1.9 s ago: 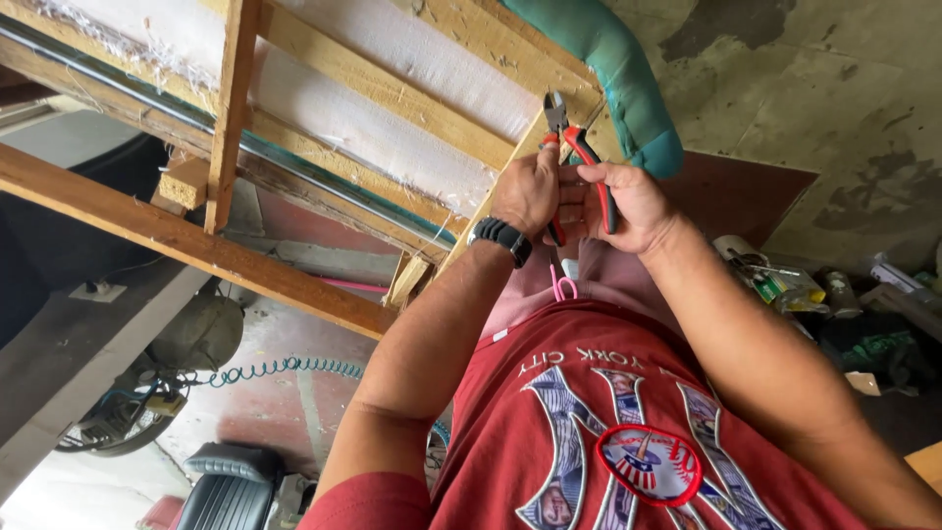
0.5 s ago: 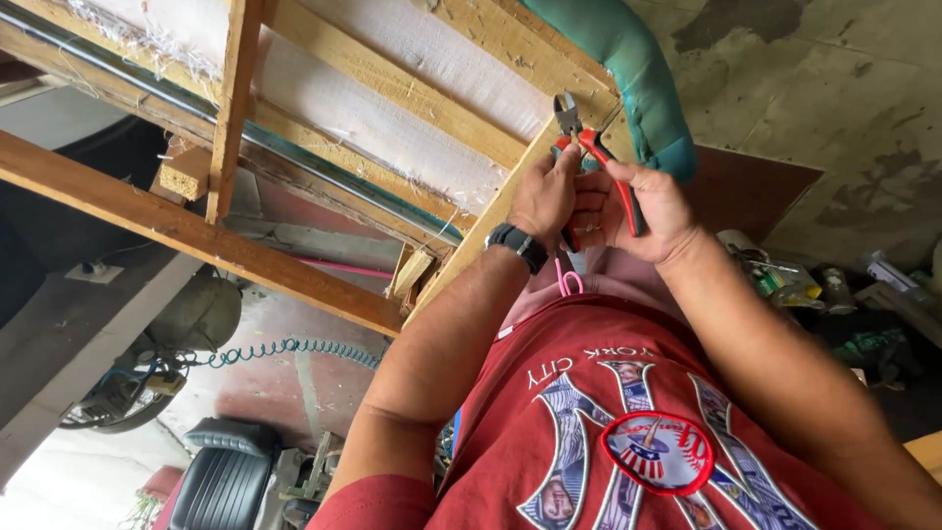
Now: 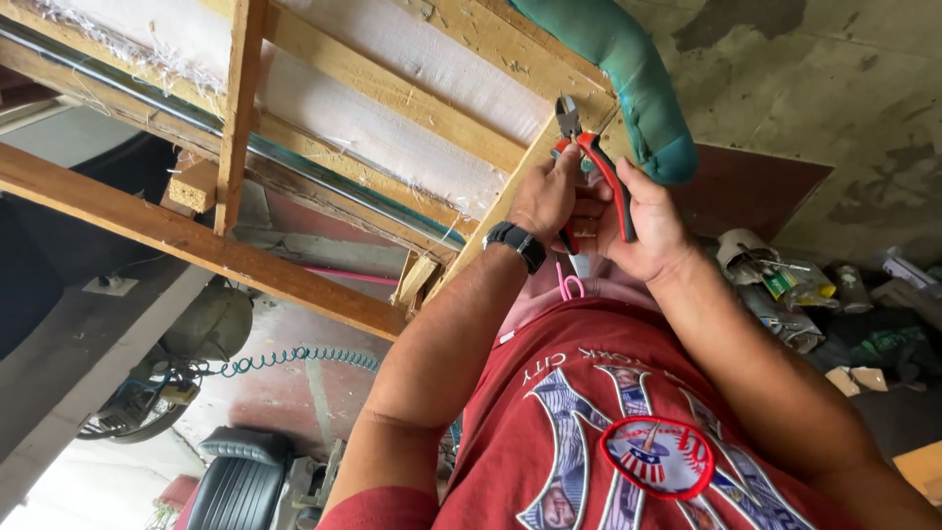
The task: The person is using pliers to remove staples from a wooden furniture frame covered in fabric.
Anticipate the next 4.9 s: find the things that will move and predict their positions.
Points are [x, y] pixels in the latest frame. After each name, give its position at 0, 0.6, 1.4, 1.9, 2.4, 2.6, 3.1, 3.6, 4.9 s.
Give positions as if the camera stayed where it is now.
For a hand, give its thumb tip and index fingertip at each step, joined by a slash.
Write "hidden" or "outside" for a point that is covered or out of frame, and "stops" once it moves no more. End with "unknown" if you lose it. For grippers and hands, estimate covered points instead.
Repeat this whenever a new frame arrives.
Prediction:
red and black cutting pliers: [577, 140] [577, 127] [586, 140] [583, 141] [581, 143] [588, 130] [596, 123] [531, 171] [608, 105]
left hand: [605, 134]/[603, 166] [598, 130]/[593, 166] [602, 178]/[572, 209] [608, 180]/[588, 211] [588, 151]/[580, 180] [599, 140]/[586, 173] [575, 198]/[564, 207] [534, 185]/[547, 181] [623, 112]/[635, 146]
right hand: [621, 155]/[603, 193] [609, 144]/[600, 184] [590, 197]/[584, 196] [601, 188]/[611, 171] [606, 180]/[583, 189] [614, 165]/[586, 178] [628, 173]/[643, 158] [545, 210]/[532, 208] [632, 145]/[617, 145]

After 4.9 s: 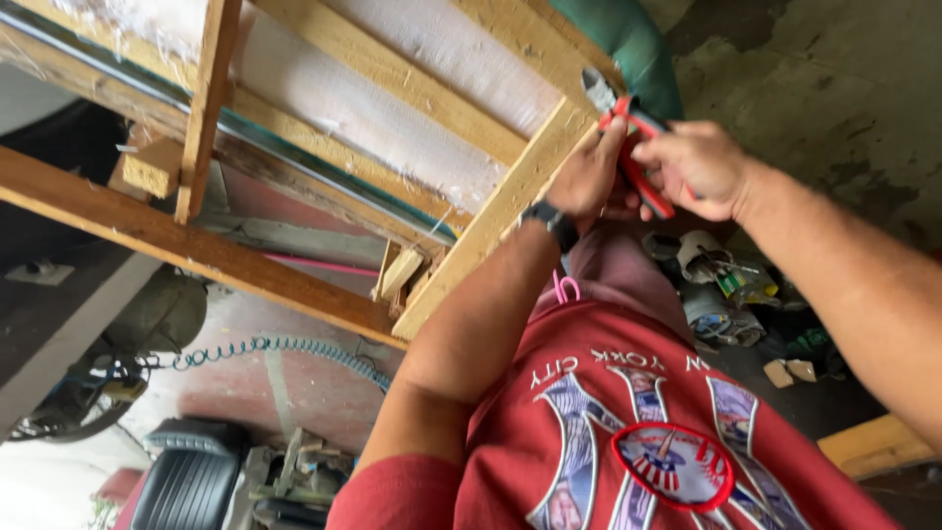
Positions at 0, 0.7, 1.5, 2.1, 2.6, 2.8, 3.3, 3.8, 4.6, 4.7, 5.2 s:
red and black cutting pliers: [615, 112] [607, 139] [616, 122] [618, 112] [629, 124] [626, 100] [627, 100] [625, 108] [606, 117] stops
left hand: [636, 121]/[640, 154] [612, 146]/[622, 153] [628, 118]/[651, 149] [638, 187]/[622, 209] outside outside [681, 510]/[742, 446] [671, 192]/[645, 191] [643, 179]/[613, 178] [628, 170]/[605, 174] [621, 156]/[604, 169]
right hand: [635, 152]/[619, 152] [640, 177]/[613, 172] [650, 138]/[615, 142] [663, 137]/[654, 95] [660, 169]/[618, 138] [669, 128]/[631, 113] [678, 124]/[638, 112] [660, 131]/[647, 147] [633, 150]/[608, 144] [636, 152]/[610, 145] [635, 143]/[602, 152]

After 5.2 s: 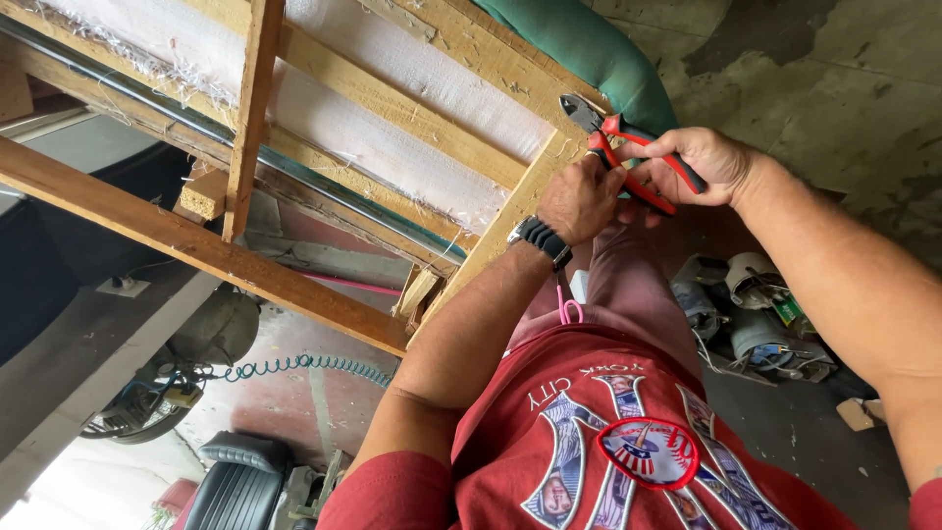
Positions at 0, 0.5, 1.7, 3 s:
red and black cutting pliers: [603, 131] [588, 157] [642, 162] [587, 167]
left hand: [624, 172]/[610, 186] [600, 234]/[582, 233] [637, 180]/[617, 190] [596, 177]/[598, 192]
right hand: [631, 158]/[602, 168] [615, 200]/[608, 173] [639, 211]/[620, 203] [594, 215]/[595, 195]

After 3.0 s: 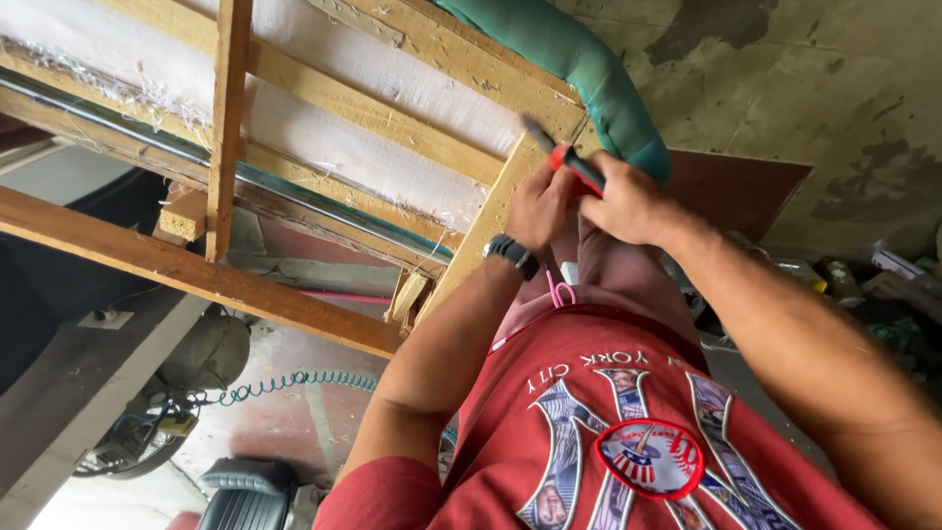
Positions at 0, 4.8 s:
red and black cutting pliers: [561, 156] outside
left hand: [571, 164]/[574, 179] outside
right hand: [573, 202]/[571, 183] [911, 363]/[898, 351]

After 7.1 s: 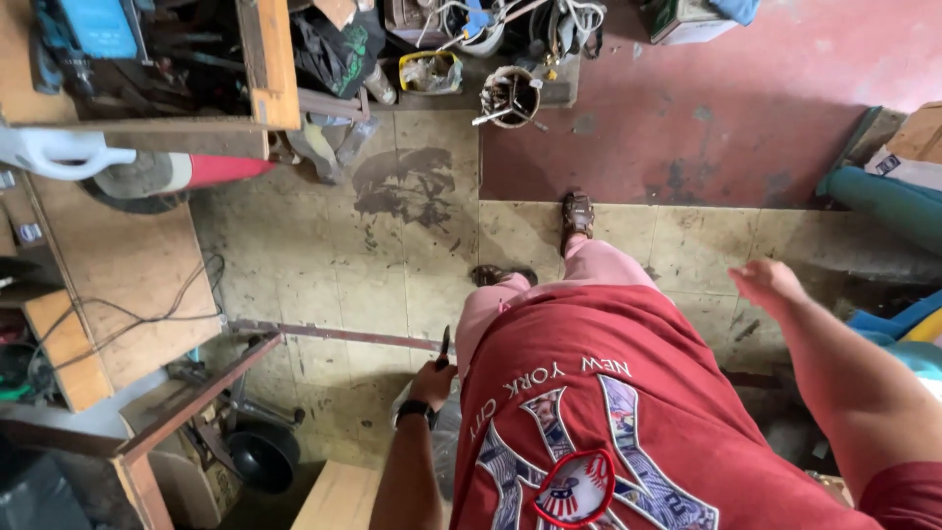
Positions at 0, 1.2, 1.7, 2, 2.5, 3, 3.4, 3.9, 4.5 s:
red and black cutting pliers: [443, 359] [352, 386] [304, 368] [289, 347] [261, 332] [247, 332] [259, 335] [264, 333] [254, 328]
teal cordless drill: [81, 22] [81, 22] [81, 22] [81, 22] [81, 22] [81, 22] [110, 41] [70, 3] outside
left hand: [455, 368]/[452, 372] [360, 392]/[367, 394] [313, 367]/[320, 379] [291, 346]/[301, 353] [265, 330]/[278, 339] [251, 328]/[263, 335] [262, 332]/[277, 336] [267, 329]/[280, 334] [256, 326]/[269, 330]
right hand: [731, 268]/[745, 291] [496, 232]/[509, 252] outside outside [157, 21]/[173, 6] outside [137, 35]/[152, 51] outside outside

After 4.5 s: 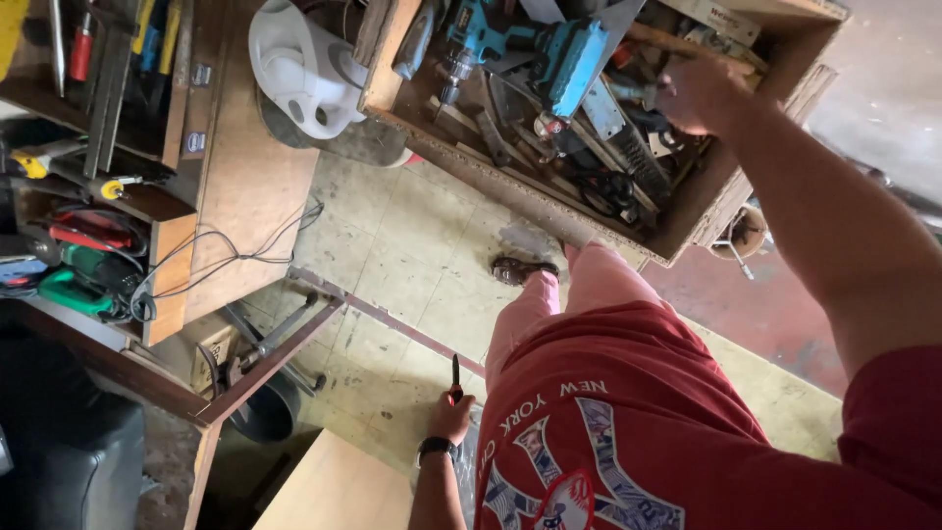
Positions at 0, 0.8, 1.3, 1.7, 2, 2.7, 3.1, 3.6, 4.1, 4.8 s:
red and black cutting pliers: [456, 390] [544, 318] [796, 470] outside outside outside outside outside outside outside
left hand: [470, 397]/[463, 393] [576, 330]/[557, 338] [815, 514]/[786, 491] outside outside outside outside outside outside outside
right hand: [657, 94]/[668, 89] [544, 370]/[560, 310] [692, 468]/[760, 436] outside outside outside outside outside outside outside

